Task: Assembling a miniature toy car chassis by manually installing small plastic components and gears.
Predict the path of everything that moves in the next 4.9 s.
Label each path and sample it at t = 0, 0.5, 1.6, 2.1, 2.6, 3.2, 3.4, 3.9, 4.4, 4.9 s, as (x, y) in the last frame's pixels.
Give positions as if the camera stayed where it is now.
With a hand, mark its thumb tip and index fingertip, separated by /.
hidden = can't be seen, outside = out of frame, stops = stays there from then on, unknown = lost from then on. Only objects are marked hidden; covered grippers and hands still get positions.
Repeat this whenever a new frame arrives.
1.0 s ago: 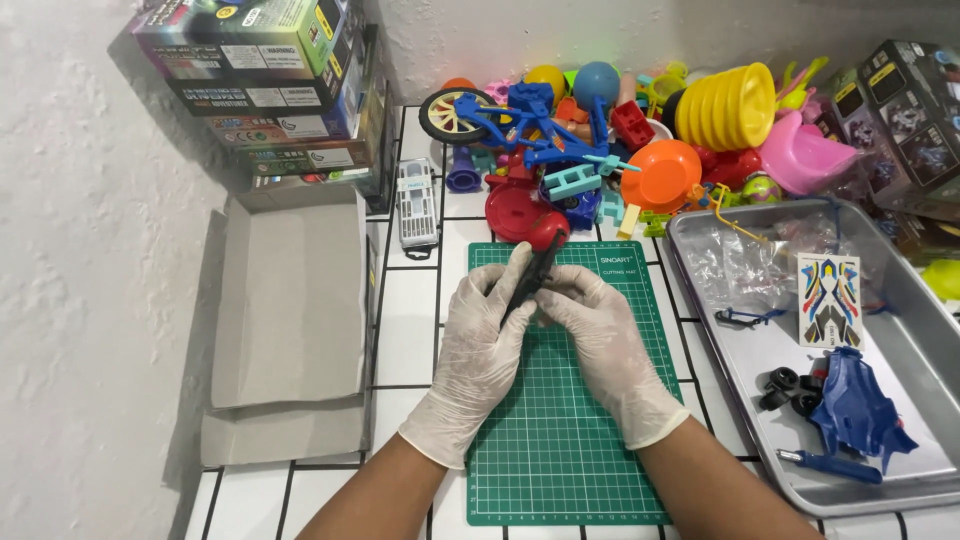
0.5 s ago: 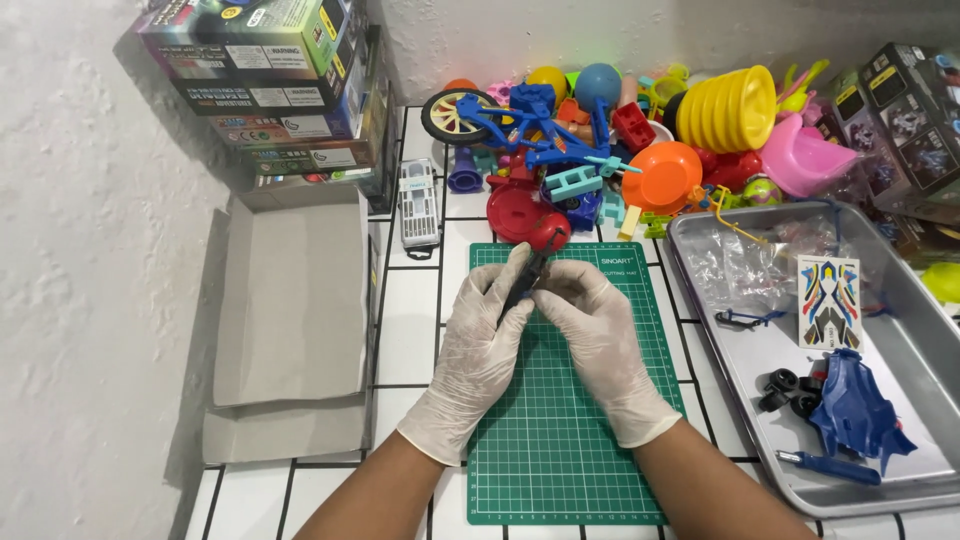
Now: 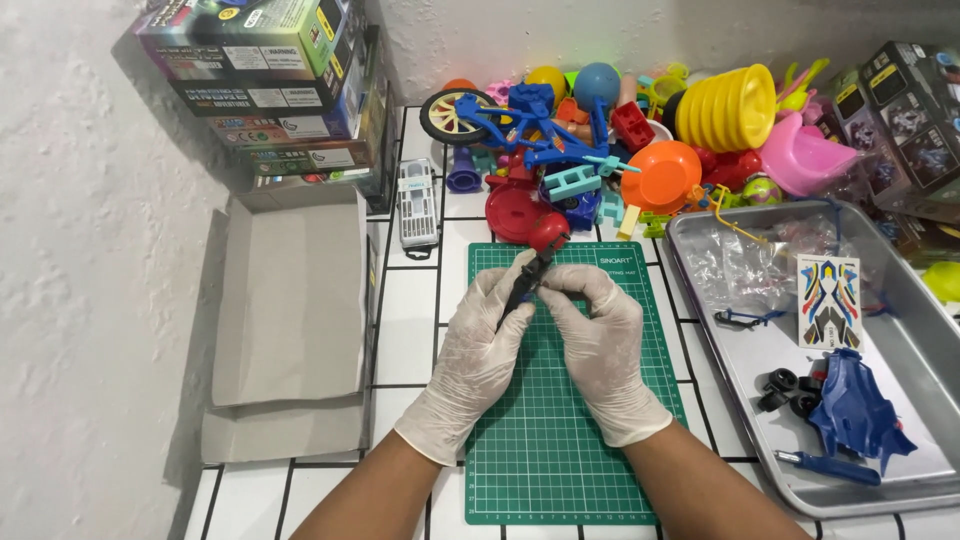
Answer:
black toy car chassis: (528, 279) (516, 280) (494, 300) (507, 301) (506, 298) (482, 308) (487, 304) (472, 275) (531, 271) (524, 400)
blue and white battery: hidden (506, 278) (509, 285) (520, 287) (525, 289) (577, 294) stops
blue and white battery: hidden (543, 287) hidden (552, 316) (555, 313) hidden hidden hidden hidden hidden
left hand: (530, 303)/(528, 252) (514, 288)/(523, 265) (518, 287)/(526, 272) (535, 284)/(542, 266) (527, 284)/(530, 263) (502, 280)/(506, 263) (501, 279)/(505, 262) (488, 262)/(496, 253) (495, 313)/(501, 244) (403, 281)/(433, 216)
right hand: (538, 288)/(543, 284) (547, 278)/(556, 263) (533, 313)/(532, 299) (523, 318)/(527, 307) (522, 314)/(531, 311) (580, 308)/(589, 312) (581, 313)/(586, 309) (533, 311)/(546, 278) (580, 283)/(580, 254) (564, 331)/(545, 306)

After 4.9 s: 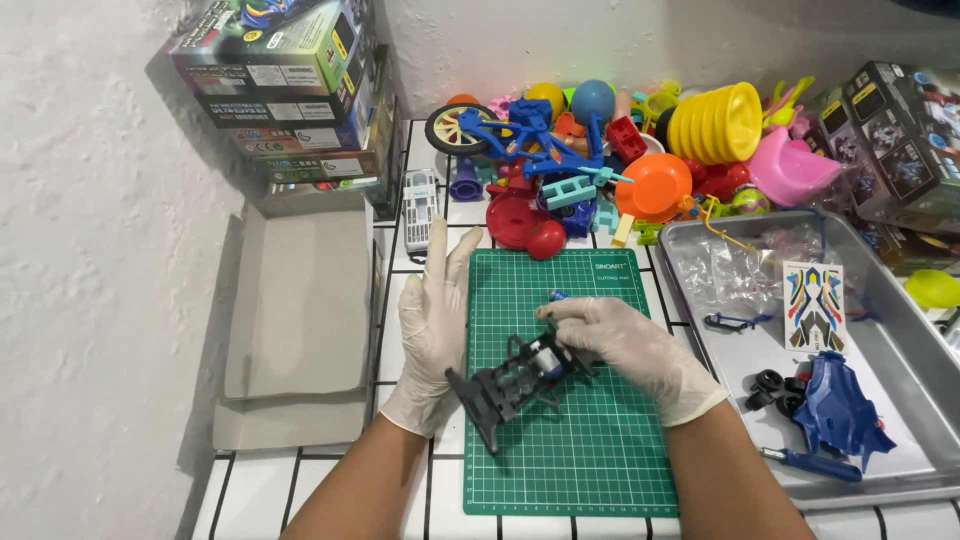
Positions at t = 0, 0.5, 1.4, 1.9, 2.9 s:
black toy car chassis: (521, 378) (531, 361) (565, 382) (678, 401) (678, 401)
blue toy car body shell: (837, 408) (837, 408) (837, 408) (837, 408) (778, 329)
left hand: (411, 278)/(439, 219) (461, 270)/(518, 254) (539, 326)/(545, 300) (519, 304)/(533, 282) (654, 423)/(664, 396)
right hand: (562, 329)/(544, 306) (578, 315)/(557, 291) (567, 314)/(556, 291) (839, 383)/(841, 346) (843, 331)/(835, 305)

